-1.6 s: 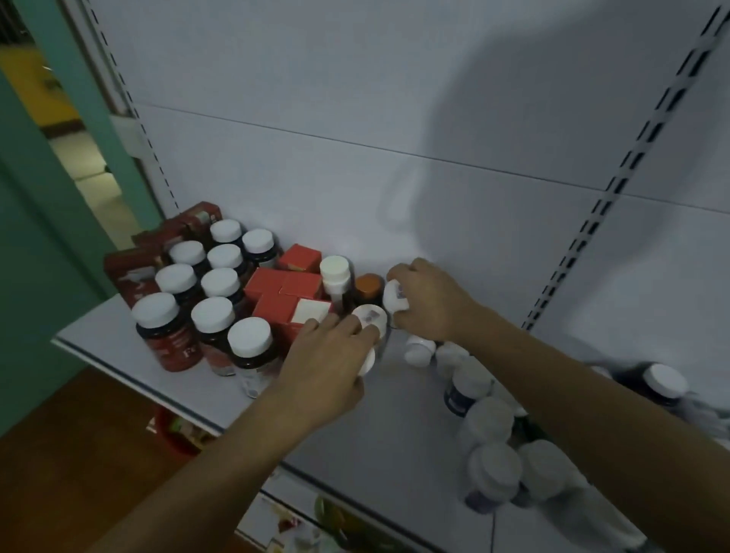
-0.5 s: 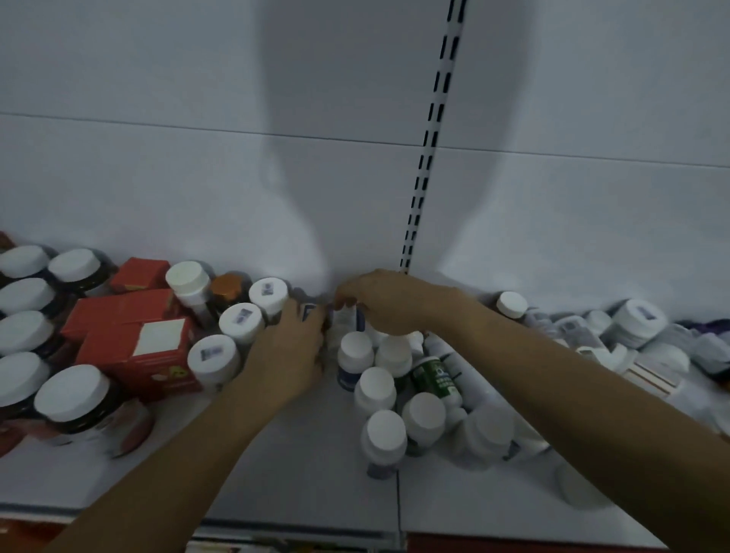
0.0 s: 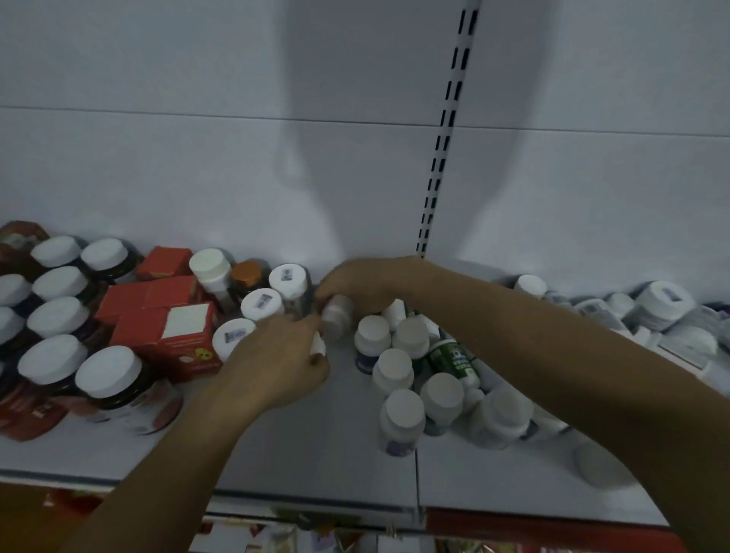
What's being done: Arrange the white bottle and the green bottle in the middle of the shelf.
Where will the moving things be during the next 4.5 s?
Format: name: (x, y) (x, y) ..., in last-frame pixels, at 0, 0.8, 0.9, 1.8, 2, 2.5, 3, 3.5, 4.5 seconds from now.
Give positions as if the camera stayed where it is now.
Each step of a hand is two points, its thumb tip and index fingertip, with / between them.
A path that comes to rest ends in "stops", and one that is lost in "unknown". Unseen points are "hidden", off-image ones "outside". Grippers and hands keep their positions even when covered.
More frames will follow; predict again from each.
wide white bottle: hidden hidden hidden outside outside (682, 290) (226, 380) (180, 370) hidden
white bottle with sticker on lid: hidden hidden hidden (694, 336) outside (702, 240) (320, 291) hidden hidden
left hand: (324, 354)/(322, 338) (704, 367)/(725, 339) (706, 372)/(723, 349) outside outside (701, 311)/(649, 265) (254, 400)/(232, 344) (325, 342)/(331, 298) outside
right hand: (350, 324)/(324, 312) outside outside (712, 349)/(692, 312) outside (690, 277)/(688, 225) (332, 320)/(304, 286) (374, 318)/(363, 282) outside

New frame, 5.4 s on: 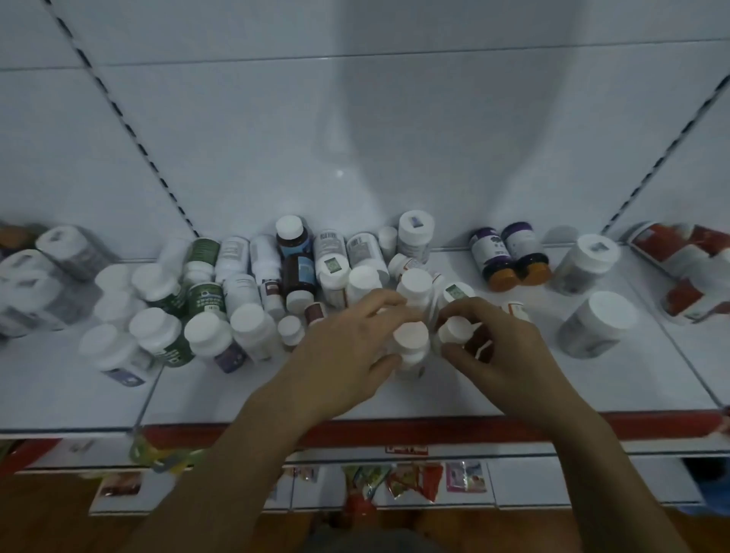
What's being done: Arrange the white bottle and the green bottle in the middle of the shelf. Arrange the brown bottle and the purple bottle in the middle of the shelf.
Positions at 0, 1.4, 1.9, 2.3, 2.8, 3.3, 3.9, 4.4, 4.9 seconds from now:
small white-capped vial: (411, 342) outside outside outside stops
small white-capped vial: (456, 333) outside outside outside stops
small vial with brown label: (316, 316) (316, 316) (316, 316) (316, 316) (316, 316) (316, 316) (298, 329) (321, 250) (320, 250)
left hand: (400, 354)/(419, 317) outside outside outside outside (289, 358)/(235, 286) (233, 345)/(243, 305) (291, 310)/(276, 281) (289, 311)/(279, 274)
right hand: (444, 346)/(445, 322) outside outside outside outside (431, 310)/(398, 275) (299, 336)/(291, 318) (314, 256)/(316, 247) (312, 256)/(317, 250)

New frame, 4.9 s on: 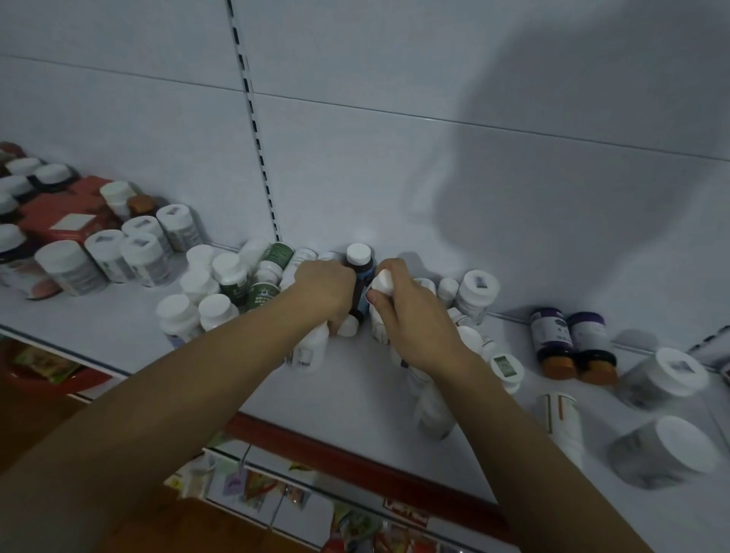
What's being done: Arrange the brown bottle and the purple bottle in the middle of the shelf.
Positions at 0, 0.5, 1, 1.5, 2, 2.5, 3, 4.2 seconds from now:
small vial with dark red label: hidden hidden (649, 289) outside outside stops
small vial with brown label: (382, 284) (400, 263) outside outside outside outside hidden hidden
white bottle with red label: outside outside outside outside outside outside outside (27, 388)
white bottle with red label: outside outside outside outside outside outside outside (24, 331)
white bottle with red label: outside outside outside outside outside outside outside (104, 296)
left hand: (336, 331)/(337, 294) (335, 316)/(337, 287) (678, 302)/(678, 278) outside outside outside outside outside
right hand: (374, 288)/(379, 284) (390, 269)/(400, 257) outside outside outside outside outside (79, 276)/(95, 256)

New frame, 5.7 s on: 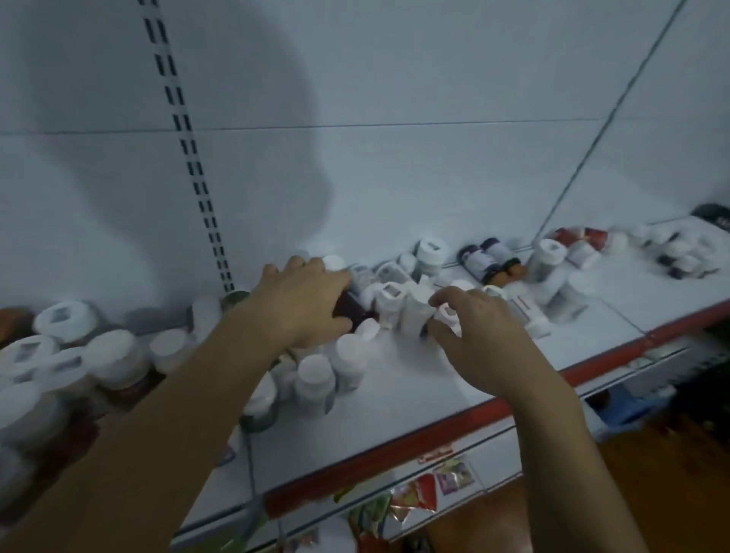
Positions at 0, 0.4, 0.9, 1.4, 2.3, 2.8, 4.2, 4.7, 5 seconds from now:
white bottle with red label: (574, 246) (574, 246) (573, 244) (585, 264) (458, 140) (33, 339) hidden hidden hidden
white bottle with red label: (601, 239) (601, 239) (601, 239) (587, 237) (523, 180) (189, 287) hidden hidden hidden
white bottle with green label: hidden hidden hidden hidden hidden (263, 353) (263, 353) (256, 351) (266, 328)
left hand: (353, 316)/(344, 290) (490, 259)/(475, 236) (573, 243)/(568, 231) (574, 253)/(565, 245) (501, 121)/(477, 92) (52, 301)/outside (200, 302)/(191, 295) (220, 329)/(202, 330) (216, 296)/(205, 297)
right hand: (433, 319)/(431, 302) (576, 255)/(568, 249) (584, 245)/(590, 238) (597, 238)/(595, 238) (529, 137)/(518, 152) (211, 253)/(176, 257) (272, 359)/(278, 340) (258, 383)/(250, 312) (275, 343)/(262, 310)

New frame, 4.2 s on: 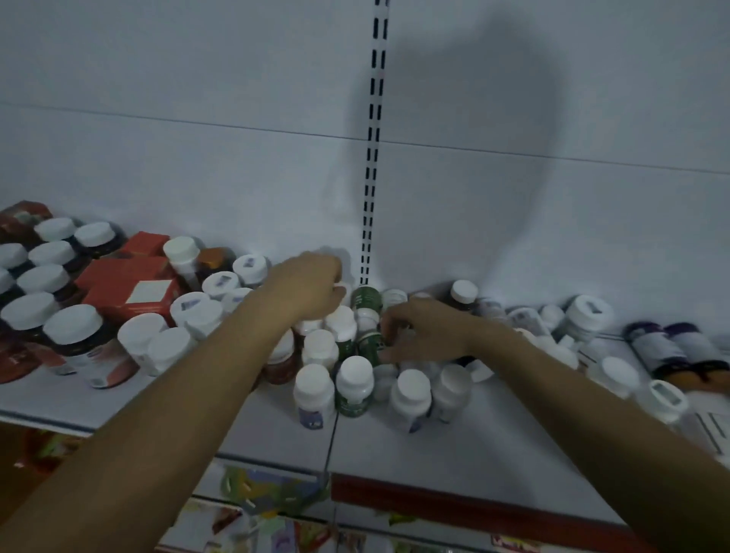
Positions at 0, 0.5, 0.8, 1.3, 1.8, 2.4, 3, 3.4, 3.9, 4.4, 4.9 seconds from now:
purple bottle with brown cap: (658, 351) (658, 351) (658, 351) (658, 351) (658, 351) (658, 351) (658, 351) (658, 351) (658, 351) (668, 358) (678, 366)
white bottle with green label: (371, 345) (367, 345) (382, 327) (399, 346) stops
white bottle with green label: (366, 306) (366, 306) (366, 306) (366, 306) (401, 302) (399, 308) (394, 296) (391, 290) stops
white bottle with blue label: (341, 294) (341, 295) (341, 296) (362, 309) hidden hidden (357, 288) stops
slim white bottle with lid sticker: (400, 306) (400, 306) (406, 308) (415, 312) (424, 316) (427, 312) (424, 308) stops
slim white bottle with lid sticker: (431, 313) (431, 313) hidden hidden hidden hidden (456, 337) (462, 314) (455, 306) stops
slim white bottle with lid sticker: (444, 358) (444, 358) (444, 358) (444, 358) (444, 358) (444, 358) (444, 358) (440, 366) (466, 349) (456, 339) (448, 331)
left hand: (339, 285)/(335, 277) (346, 314)/(333, 308) (353, 284)/(344, 282) (368, 299)/(379, 290) (376, 317)/(395, 293) (392, 314)/(391, 302) (423, 336)/(449, 328) (416, 377)/(452, 365) (458, 355)/(482, 351) (563, 338)/(567, 329) (728, 377)/(720, 368)
right hand: (379, 357)/(390, 342) (361, 373)/(375, 308) (387, 344)/(385, 310) (428, 308)/(415, 298) (419, 332)/(413, 306) (430, 297)/(423, 294) (461, 359)/(446, 322) (462, 303)/(459, 294) (526, 282)/(514, 270) (641, 331)/(630, 324) (710, 387)/(673, 343)

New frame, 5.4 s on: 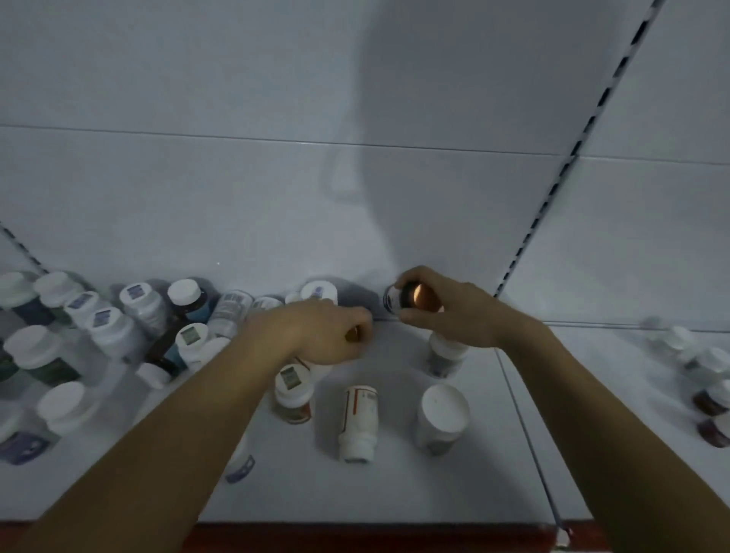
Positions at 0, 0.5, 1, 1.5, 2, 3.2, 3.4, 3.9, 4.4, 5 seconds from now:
purple bottle with brown cap: (355, 333) (158, 260) outside outside outside outside outside outside hidden hidden
purple bottle with brown cap: (411, 298) (272, 247) outside outside (13, 294) (13, 294) (13, 294) (13, 294) (13, 294) hidden
dark brown bottle with blue label: (163, 357) (163, 357) (163, 357) (163, 357) (163, 357) (136, 357) (137, 358) (142, 344) stops
white bottle with red stripe: (359, 422) (359, 422) (359, 422) (359, 422) (359, 422) (359, 422) (359, 422) (363, 431) (382, 343) (378, 358)
white bottle with red stripe: (302, 348) (302, 348) (302, 348) (302, 348) (302, 348) (302, 348) (302, 348) (310, 354) (328, 359) (317, 356)
left hand: (366, 349)/(364, 343) (95, 272)/(108, 274) outside outside outside (155, 345)/(172, 317) (144, 342)/(169, 315) (324, 346)/(297, 327) (331, 359)/(315, 334) (326, 312)/(310, 307)
right hand: (399, 310)/(397, 288) (279, 232)/(296, 224) outside outside outside (304, 343)/(309, 337) (309, 356)/(319, 346) (331, 432)/(353, 379) (356, 357)/(371, 321) (435, 359)/(437, 314)

